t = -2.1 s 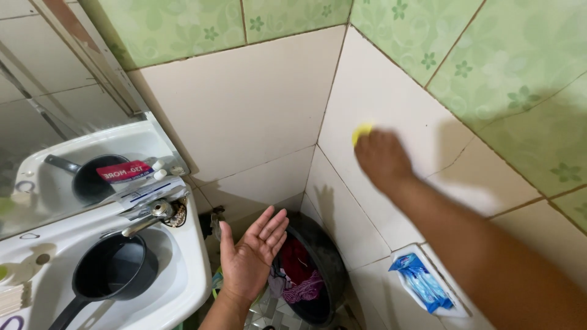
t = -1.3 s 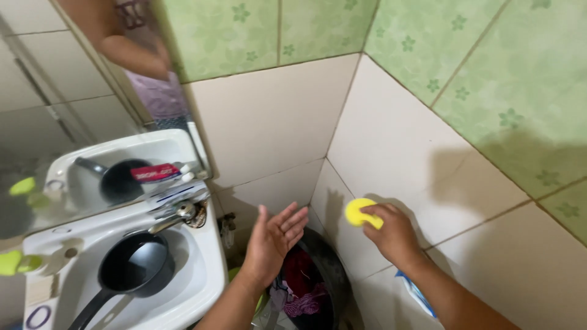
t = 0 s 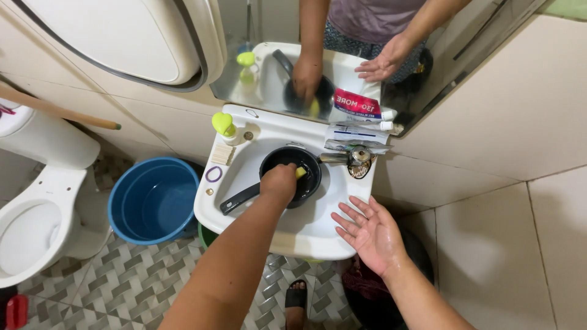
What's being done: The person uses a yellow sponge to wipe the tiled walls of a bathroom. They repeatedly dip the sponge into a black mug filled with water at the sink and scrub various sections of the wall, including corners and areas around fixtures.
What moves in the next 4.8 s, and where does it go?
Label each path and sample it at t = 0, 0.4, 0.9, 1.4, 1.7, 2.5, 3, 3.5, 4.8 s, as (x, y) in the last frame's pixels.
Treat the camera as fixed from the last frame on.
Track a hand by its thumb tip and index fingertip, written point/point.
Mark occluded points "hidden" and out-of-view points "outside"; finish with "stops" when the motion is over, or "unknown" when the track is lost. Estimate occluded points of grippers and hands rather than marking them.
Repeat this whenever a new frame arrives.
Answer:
round yellow sponge: (297, 173) (303, 182) (298, 177) (280, 178) (279, 178) (380, 192) outside outside (505, 113)
left hand: (290, 174)/(293, 170) (295, 186)/(296, 182) (292, 182)/(292, 174) (281, 184)/(273, 161) (278, 185)/(278, 174) (382, 191)/(357, 172) outside outside (499, 140)/(521, 120)
right hand: (372, 199)/(348, 199) (385, 209)/(364, 207) (390, 215)/(367, 212) (408, 226)/(382, 221) (438, 244)/(406, 233) outside outside outside outside

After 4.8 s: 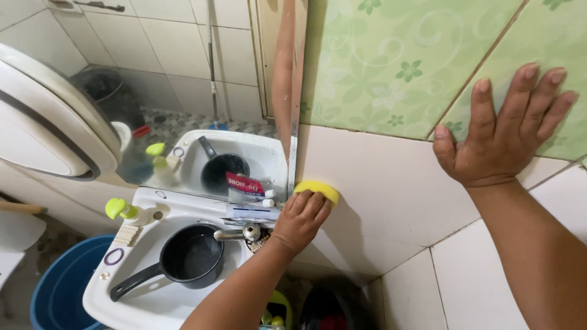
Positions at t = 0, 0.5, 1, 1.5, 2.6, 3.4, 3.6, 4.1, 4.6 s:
round yellow sponge: (317, 192) (335, 149) (351, 182) (379, 180) (428, 193) (526, 166) (497, 205) (436, 218) (381, 185)
left hand: (317, 214)/(327, 199) (341, 165)/(349, 147) (353, 202)/(362, 190) (377, 207)/(393, 198) (354, 177)/(383, 144) (349, 179)/(383, 146) (354, 180)/(391, 149) (333, 251)/(316, 222) (299, 253)/(290, 216)
right hand: (447, 130)/(482, 81) (447, 130)/(482, 81) (406, 169)/(419, 138) (390, 204)/(393, 182) (430, 202)/(426, 196) (499, 185)/(514, 170) (483, 219)/(500, 211) (422, 226)/(438, 221) (382, 196)/(376, 189)

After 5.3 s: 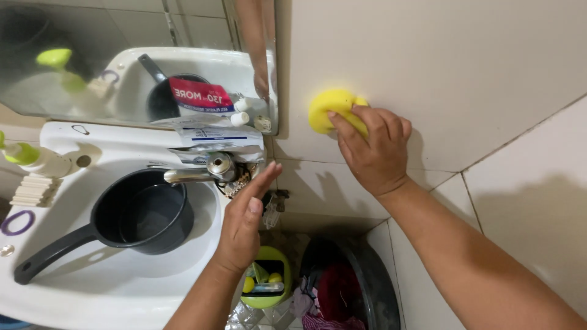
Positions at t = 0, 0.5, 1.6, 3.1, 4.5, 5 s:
round yellow sponge: (337, 112) (316, 152) (301, 151) (477, 164) (483, 148) (536, 145)
left hand: (255, 200)/(267, 163) (266, 194)/(274, 169) (276, 197)/(280, 178) (277, 198)/(279, 175) (281, 210)/(283, 180) (275, 204)/(276, 174)
right hand: (343, 132)/(329, 118) (326, 170)/(309, 155) (311, 172)/(295, 154) (463, 174)/(480, 170) (470, 155)/(493, 153) (534, 146)/(549, 147)

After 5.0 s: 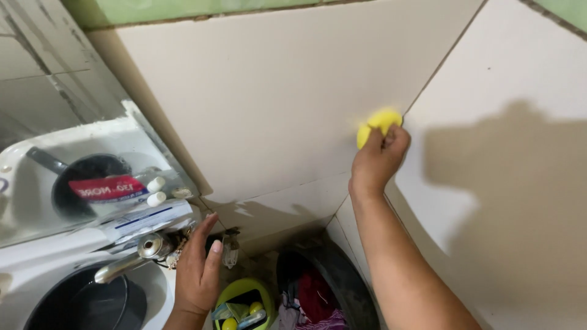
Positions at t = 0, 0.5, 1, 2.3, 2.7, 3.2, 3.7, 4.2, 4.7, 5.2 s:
round yellow sponge: (379, 127) (369, 146) (428, 83) (447, 128) (437, 234) (513, 136) outside (529, 273) (566, 315) outside
left hand: (217, 242)/(211, 217) (214, 243)/(209, 219) (254, 212)/(251, 188) (300, 231)/(304, 211) (317, 234)/(328, 204) (300, 231)/(313, 208) (319, 250)/(335, 218) (333, 309)/(345, 254) outside/(359, 283) outside/(358, 309)
right hand: (377, 129)/(387, 126) (369, 147)/(370, 145) (427, 118)/(418, 85) (448, 133)/(452, 144) (449, 265)/(446, 251) (519, 164)/(514, 145) outside (545, 302)/(539, 287) outside/(564, 317) outside

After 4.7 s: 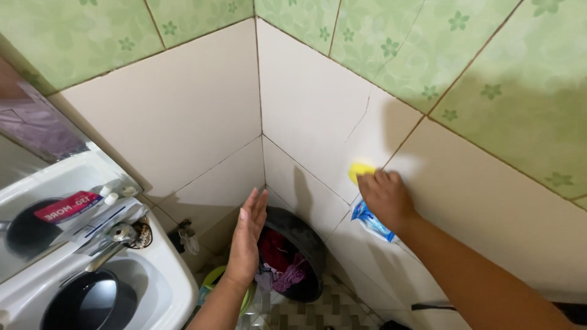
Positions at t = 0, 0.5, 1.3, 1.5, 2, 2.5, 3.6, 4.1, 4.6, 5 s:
round yellow sponge: (362, 174) (407, 213) (390, 206) (359, 213) (328, 193) (350, 176) (180, 239) (81, 272) (105, 269) (111, 273)
left hand: (241, 208)/(255, 190) (242, 224)/(258, 203) (339, 236)/(329, 218) (360, 225)/(351, 213) (331, 192)/(320, 193) (361, 185)/(351, 175) (170, 249)/(163, 241) (95, 276)/(79, 264) (94, 286)/(101, 259) (103, 280)/(104, 270)
right hand: (367, 188)/(361, 176) (416, 232)/(405, 214) (404, 219)/(389, 207) (366, 219)/(366, 207) (376, 203)/(373, 197) (376, 203)/(375, 197) (196, 234)/(202, 222) (121, 265)/(126, 251) (133, 268)/(129, 255) (133, 260)/(136, 243)

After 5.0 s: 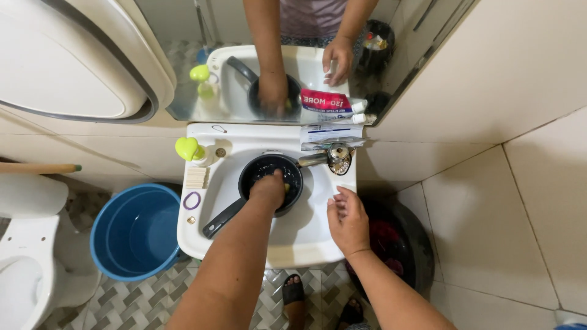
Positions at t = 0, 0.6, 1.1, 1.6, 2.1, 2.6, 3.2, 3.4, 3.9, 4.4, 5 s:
round yellow sponge: (284, 187) (282, 190) (275, 184) (329, 171) outside outside hidden hidden hidden hidden hidden
left hand: (278, 190)/(279, 180) (274, 196)/(275, 181) (271, 185)/(271, 185) (340, 176)/(316, 171) outside outside unknown
right hand: (330, 202)/(339, 188) (334, 200)/(338, 192) (333, 207)/(338, 195) (398, 208)/(383, 196) outside outside unknown

